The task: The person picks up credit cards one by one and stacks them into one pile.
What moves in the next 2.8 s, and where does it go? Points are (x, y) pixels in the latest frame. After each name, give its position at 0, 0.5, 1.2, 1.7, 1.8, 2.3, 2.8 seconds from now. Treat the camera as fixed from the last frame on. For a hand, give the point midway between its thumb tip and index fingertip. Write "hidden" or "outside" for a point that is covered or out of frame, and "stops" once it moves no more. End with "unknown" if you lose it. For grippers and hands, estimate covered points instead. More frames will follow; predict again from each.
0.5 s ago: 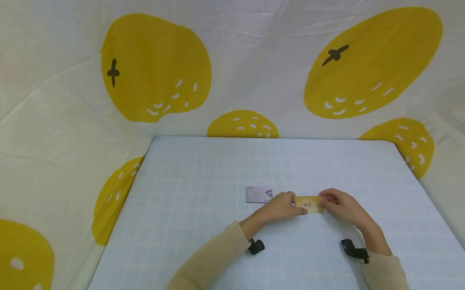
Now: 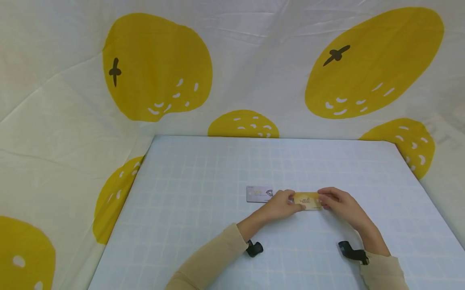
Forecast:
yellow credit card: (307, 201) (298, 196) (271, 193) (260, 191) stops
left hand: (301, 201) (289, 195) (261, 188) (249, 187) stops
right hand: (320, 195) (312, 191) (286, 189) (274, 188) stops

